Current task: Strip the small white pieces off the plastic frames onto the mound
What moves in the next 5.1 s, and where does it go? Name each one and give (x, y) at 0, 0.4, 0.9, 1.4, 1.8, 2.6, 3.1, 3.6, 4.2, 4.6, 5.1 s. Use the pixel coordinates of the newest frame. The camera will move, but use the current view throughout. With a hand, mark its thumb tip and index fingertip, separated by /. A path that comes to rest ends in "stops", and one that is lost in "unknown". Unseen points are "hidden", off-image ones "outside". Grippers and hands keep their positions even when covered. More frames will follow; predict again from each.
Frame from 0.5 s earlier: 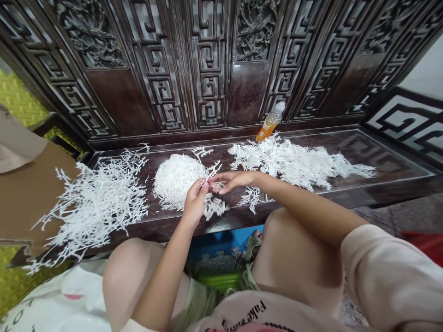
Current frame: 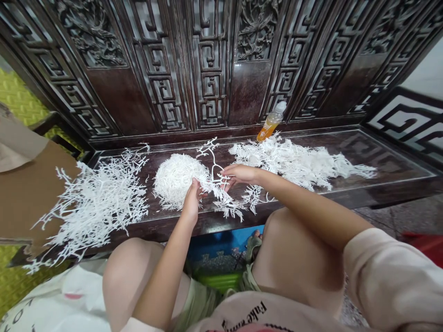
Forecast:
white plastic branch frame with leafy pieces: (217, 180) (220, 175) (227, 173) (228, 173) (226, 176) (246, 149) (237, 168) (235, 170) stops
left hand: (194, 178)/(205, 176) (213, 185)/(207, 181) (210, 184)/(211, 183) (209, 185)/(208, 189) (203, 185)/(208, 191) (165, 180)/(166, 181) (196, 182)/(199, 183) (195, 181)/(196, 179) (192, 182)/(188, 175) (232, 200)/(220, 184) (219, 189)/(221, 192)
right hand: (218, 174)/(222, 178) (218, 171)/(224, 175) (226, 160)/(228, 165) (230, 152)/(235, 159) (226, 158)/(234, 164) (249, 141)/(256, 148) (240, 146)/(249, 154) (237, 152)/(245, 158) stops

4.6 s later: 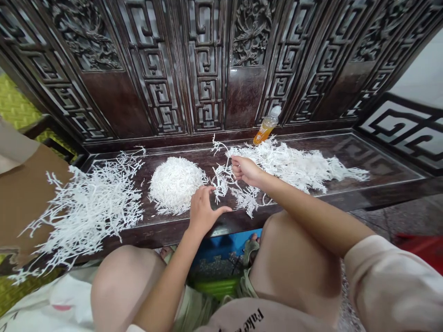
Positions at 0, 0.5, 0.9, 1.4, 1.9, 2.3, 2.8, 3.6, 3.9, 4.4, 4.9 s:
white plastic branch frame with leafy pieces: (230, 177) (231, 175) (250, 155) (224, 176) (221, 178) (232, 174) (241, 165) (222, 181) (219, 183) (224, 179) (228, 179)
left hand: (228, 205)/(216, 188) (214, 194)/(217, 197) (177, 192)/(185, 195) (185, 187)/(187, 193) (217, 197)/(217, 197) (215, 193)/(217, 196) (208, 195)/(210, 198) (226, 200)/(217, 189) (215, 196)/(213, 191) (209, 191)/(207, 193) (210, 189)/(210, 195)
right hand: (232, 157)/(239, 164) (234, 156)/(241, 162) (254, 141)/(258, 148) (226, 158)/(234, 164) (223, 162)/(230, 167) (233, 153)/(239, 159) (240, 149)/(245, 155) (220, 164)/(227, 170) (218, 166)/(226, 172) (224, 162)/(231, 167) (228, 158)/(234, 162)

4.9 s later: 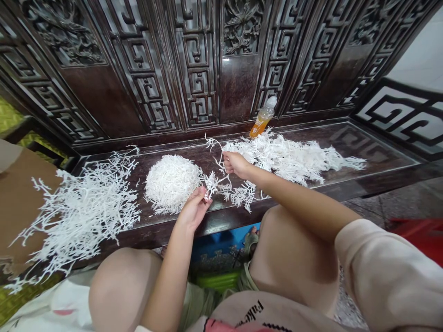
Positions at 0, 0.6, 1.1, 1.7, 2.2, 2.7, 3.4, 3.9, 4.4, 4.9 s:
white plastic branch frame with leafy pieces: (224, 175) (230, 171) (226, 173) (221, 176) (218, 180) (220, 179) (219, 181) (217, 184) (217, 185) (216, 192)
left hand: (206, 186)/(206, 193) (212, 188)/(210, 192) (186, 192)/(182, 195) (182, 185)/(181, 185) (229, 205)/(216, 185) (212, 195)/(210, 191) (210, 194)/(209, 202) (217, 193)/(212, 206) (217, 194)/(214, 188) (216, 198)/(219, 197)
right hand: (223, 153)/(230, 157) (231, 143)/(238, 147) unknown

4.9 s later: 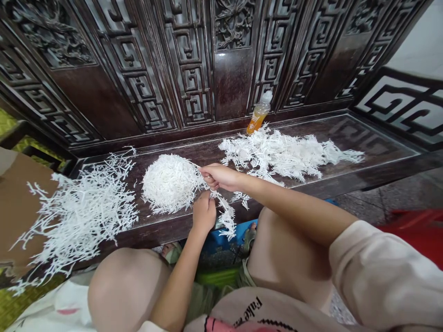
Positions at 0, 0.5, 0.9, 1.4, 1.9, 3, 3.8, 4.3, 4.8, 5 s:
white plastic branch frame with leafy pieces: (211, 190) (220, 174) (229, 167) (232, 163) (234, 159) (210, 187) (213, 177) (211, 187) stops
small white plastic twig: hidden hidden hidden (225, 202) (202, 202) (190, 195) (195, 196) (198, 197) (190, 197) (189, 198)
left hand: (212, 197)/(215, 195) (210, 192)/(212, 203) (215, 194)/(218, 206) (224, 215)/(229, 228) (195, 205)/(201, 215) (193, 193)/(197, 195) (193, 200)/(195, 206) (191, 192)/(197, 198) (200, 199)/(198, 194) (198, 196)/(199, 197)
right hand: (200, 170)/(210, 174) (215, 150)/(221, 156) (229, 139)/(233, 143) unknown

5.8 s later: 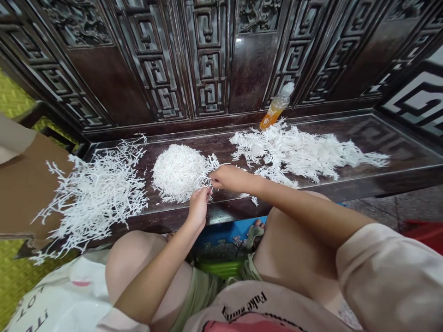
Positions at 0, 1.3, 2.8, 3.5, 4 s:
white plastic branch frame with leafy pieces: (220, 179) (230, 185) (224, 178) (238, 156) (235, 169)
left hand: (208, 188)/(208, 195) (208, 193)/(210, 191) (209, 185)/(208, 192) (179, 155)/(182, 158) (193, 154)/(196, 157)
right hand: (214, 183)/(218, 185) (222, 186)/(223, 194) (213, 181)/(215, 183) (234, 147)/(237, 152) (224, 163)/(225, 171)

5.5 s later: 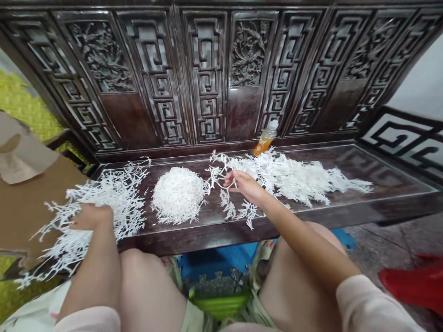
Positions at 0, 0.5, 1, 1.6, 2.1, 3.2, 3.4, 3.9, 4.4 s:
white plastic branch frame with leafy pieces: (227, 186) (231, 203) (233, 207) (230, 204) (229, 203) (225, 225) (225, 223) (226, 213) (227, 212)
right hand: (232, 171)/(226, 179) (238, 186)/(234, 193) (233, 189)/(228, 194) (236, 191)/(233, 196) (235, 188)/(233, 196) (223, 211)/(222, 211) (223, 210)/(222, 210) (234, 199)/(232, 203) (234, 198)/(232, 202)

